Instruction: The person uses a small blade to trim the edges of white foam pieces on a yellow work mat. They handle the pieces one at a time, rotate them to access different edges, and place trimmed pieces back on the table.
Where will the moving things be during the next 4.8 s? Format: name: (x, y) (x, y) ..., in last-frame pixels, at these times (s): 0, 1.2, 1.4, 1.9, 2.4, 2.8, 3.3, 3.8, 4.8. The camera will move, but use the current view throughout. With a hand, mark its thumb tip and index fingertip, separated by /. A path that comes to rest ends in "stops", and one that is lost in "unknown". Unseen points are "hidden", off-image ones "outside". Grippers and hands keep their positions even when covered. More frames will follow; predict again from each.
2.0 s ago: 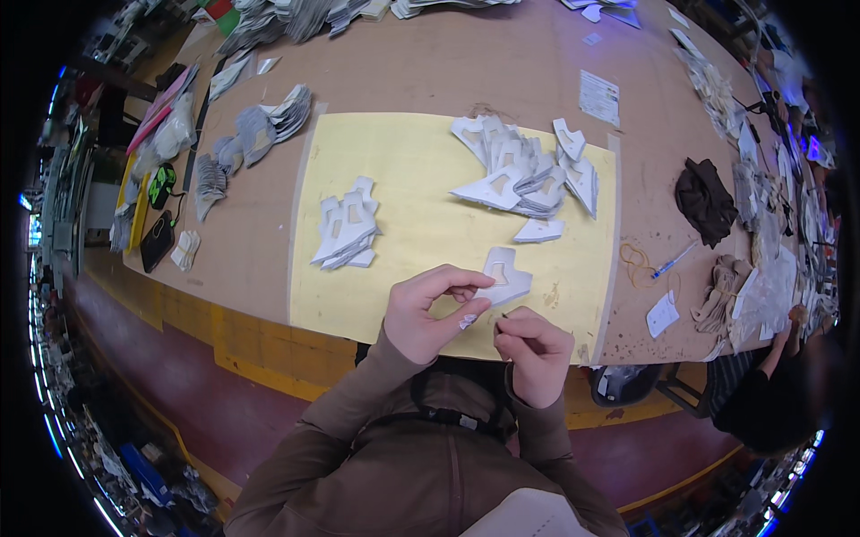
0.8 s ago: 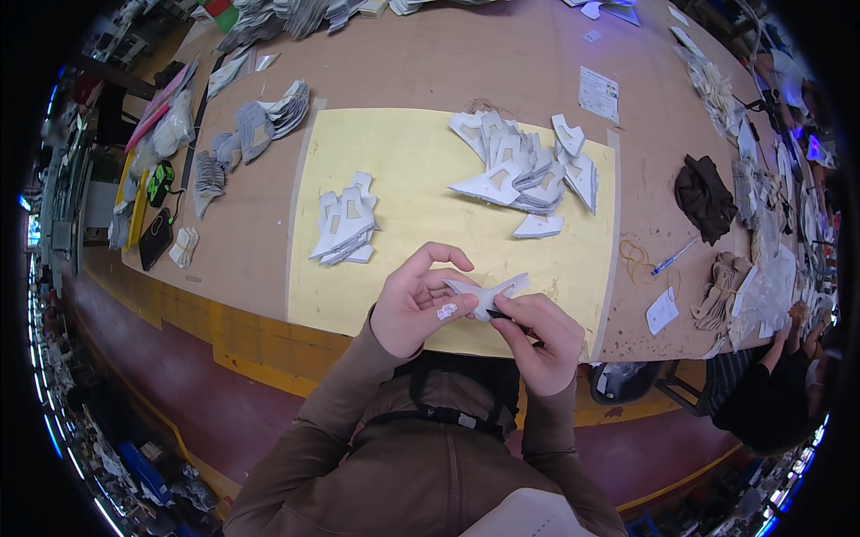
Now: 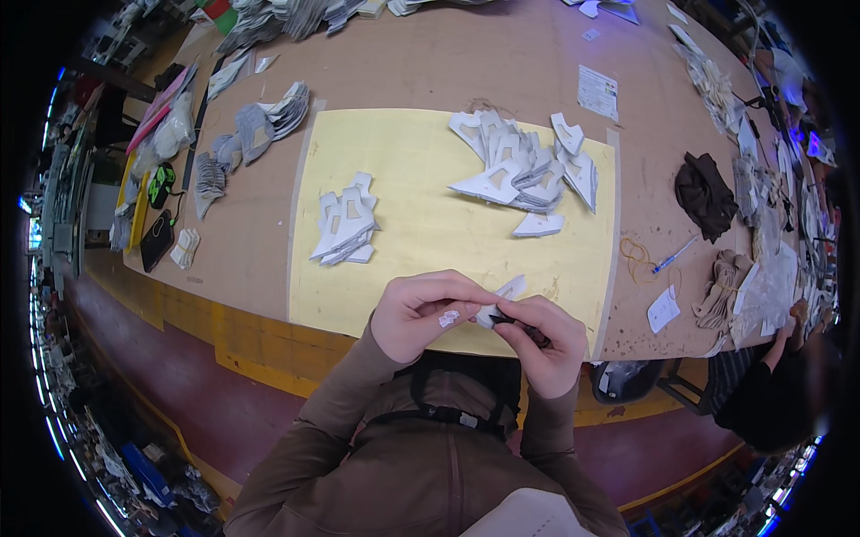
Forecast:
black thread snips: (519, 326) (515, 321) (514, 320) (515, 321) (514, 317) (518, 316) (552, 309) (548, 303) hidden
white foam piece with cutout: (494, 303) (487, 301) (486, 299) (484, 300) (484, 294) (489, 294) (480, 287) (478, 281) (495, 297)
left hand: (462, 312)/(491, 295) (469, 309)/(467, 280) (468, 306)/(465, 279) (465, 306)/(456, 282) (466, 301)/(448, 274) (466, 300)/(449, 273) (453, 293)/(455, 262) (458, 290)/(459, 263) (481, 301)/(484, 283)
right hand: (498, 329)/(501, 302) (495, 328)/(498, 303) (493, 326)/(498, 302) (493, 326)/(497, 301) (493, 321)/(498, 297) (495, 321)/(508, 295) (530, 311)/(525, 293) (531, 298)/(532, 285) (523, 298)/(520, 304)

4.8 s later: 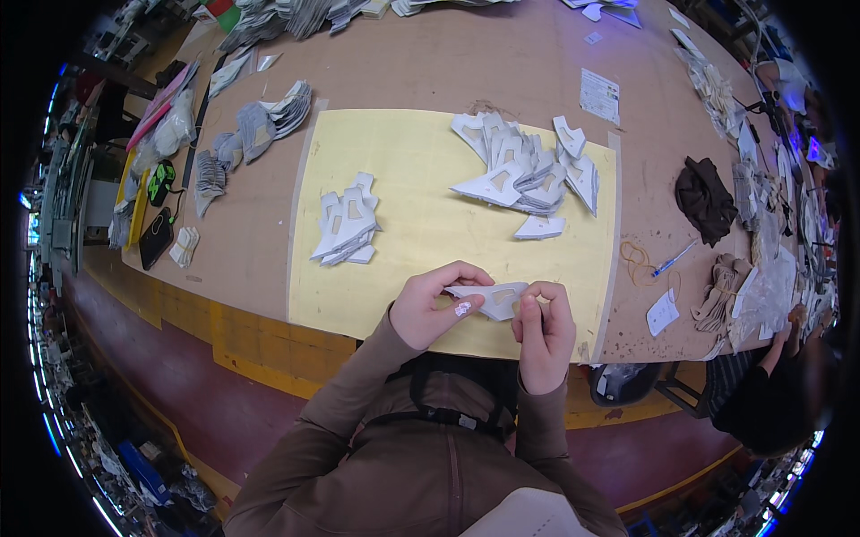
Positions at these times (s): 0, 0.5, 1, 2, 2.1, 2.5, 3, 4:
black thread snips: hidden hidden (557, 294) (508, 310) (506, 310) stops
white foam piece with cutout: (496, 299) (491, 280) (473, 275) (481, 291) (480, 292) (476, 302) stops
left hand: (482, 303)/(484, 285) (463, 290)/(471, 278) (465, 293)/(441, 224) (470, 310)/(484, 274) (468, 312)/(482, 275) (466, 315)/(481, 279) stops
right hand: (523, 300)/(521, 307) (539, 297)/(532, 298) (540, 284)/(532, 278) (496, 318)/(502, 290) (494, 316)/(499, 290) (492, 321)/(495, 294) stops

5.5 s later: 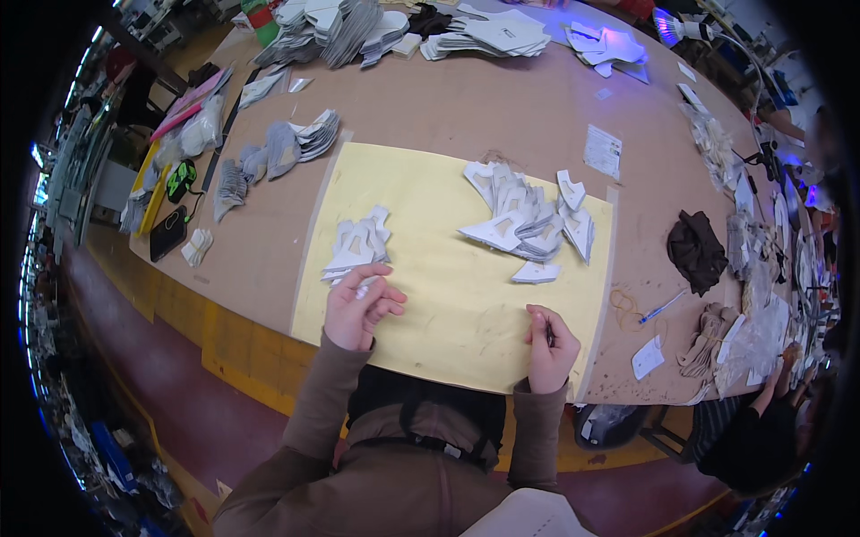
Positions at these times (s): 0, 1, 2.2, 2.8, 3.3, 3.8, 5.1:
black thread snips: (548, 330) (529, 344) (514, 330) (530, 345) (506, 324) hidden (505, 335)
white foam piece with cutout: (497, 232) (501, 319) (495, 327) (499, 329) (493, 327) (494, 329) (490, 348)
left hand: (377, 282)/(385, 269) (486, 330)/(501, 305) (487, 320)/(495, 301) (487, 319)/(495, 300) (487, 317)/(498, 300) (487, 318)/(499, 302) (489, 328)/(504, 316)
right hand: (536, 315)/(529, 311) (514, 339)/(524, 317) (507, 331)/(510, 310) (516, 330)/(517, 312) (505, 333)/(509, 312) (511, 334)/(508, 318) (509, 341)/(512, 327)

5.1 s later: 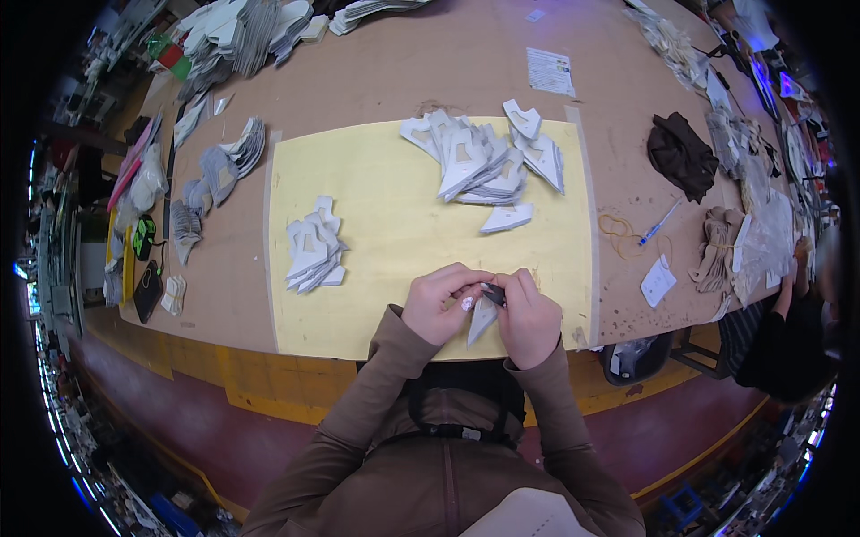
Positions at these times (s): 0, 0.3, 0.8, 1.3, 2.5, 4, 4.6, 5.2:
black thread snips: (494, 294) (502, 295) (500, 301) (531, 297) (521, 292) (491, 293) (472, 297) (471, 299)
white foam piece with cutout: (481, 313) (483, 316) (482, 316) (473, 300) (468, 305) (452, 310) (440, 284) (440, 281)
left hand: (475, 291)/(488, 274) (480, 297)/(476, 261) (482, 297)/(475, 265) (466, 290)/(467, 268) (366, 265)/(368, 270) (449, 314)/(446, 301) (443, 298)/(436, 289) (435, 298)/(428, 291)
right hand: (501, 299)/(499, 284) (504, 301)/(504, 289) (500, 302)/(502, 291) (515, 297)/(519, 282) (507, 296)/(512, 272) (469, 298)/(464, 289) (470, 307)/(457, 271) (468, 310)/(459, 271)

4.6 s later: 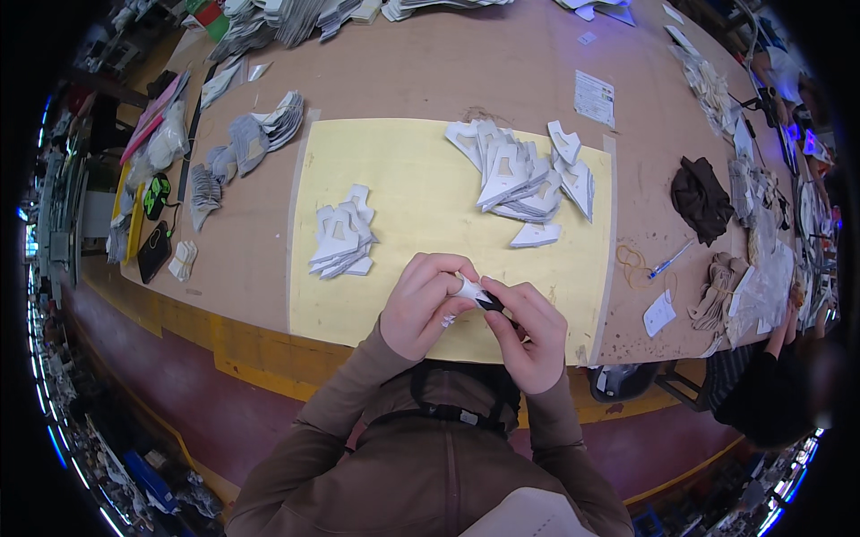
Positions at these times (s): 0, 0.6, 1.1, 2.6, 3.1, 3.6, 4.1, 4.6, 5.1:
black thread snips: (494, 306) (495, 309) (494, 306) (472, 309) (496, 315) (488, 327) (490, 334) (492, 333) (502, 330)
white foam piece with cutout: (468, 290) (468, 287) (470, 291) (473, 274) (468, 298) (464, 314) (463, 320) stops
left hand: (467, 304)/(462, 294) (461, 302)/(455, 295) (469, 309)/(459, 301) (468, 294)/(462, 285) (452, 310)/(460, 305) (454, 322)/(452, 321) (457, 323)/(453, 328) (457, 324)/(456, 328) (457, 324)/(461, 325)
right hand: (491, 314)/(486, 280) (489, 317)/(489, 281) (487, 317)/(488, 281) (473, 329)/(459, 311) (492, 325)/(487, 292) (484, 337)/(479, 307) (481, 344)/(475, 313) (482, 345)/(476, 311) (484, 337)/(479, 304)

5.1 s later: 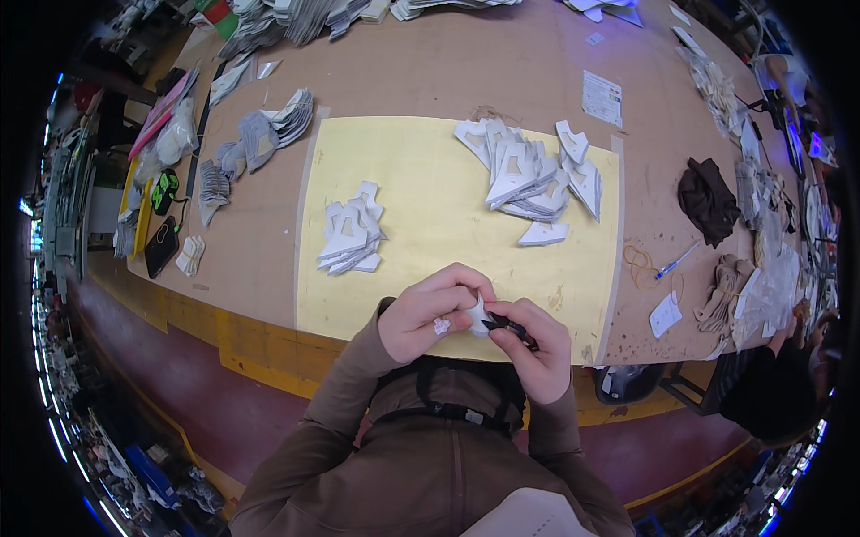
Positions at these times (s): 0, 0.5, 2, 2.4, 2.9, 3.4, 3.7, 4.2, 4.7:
black thread snips: (509, 328) (509, 332) (564, 353) (522, 314) (516, 316) (515, 318) (518, 318) (520, 305) (493, 325)
white foam piece with cutout: (477, 315) (473, 318) (347, 247) stops
white foam piece with cutout: (511, 172) (511, 172) (495, 261) (506, 283) (510, 288) (507, 289) (506, 286) (514, 287) (508, 282)
left hand: (465, 321)/(468, 323) (468, 321)/(466, 326) (476, 273)/(474, 267) (485, 307)/(487, 300) (490, 320)/(493, 304) (489, 322)/(487, 308) (493, 321)/(491, 305) (490, 317)/(493, 301) (488, 302)/(486, 290)
right hand: (492, 335)/(487, 302) (493, 341)/(485, 310) (525, 350)/(535, 327) (509, 327)/(519, 287) (506, 329)/(513, 290) (505, 330)/(510, 289) (502, 328)/(510, 288) (505, 323)/(504, 299) (496, 347)/(487, 327)

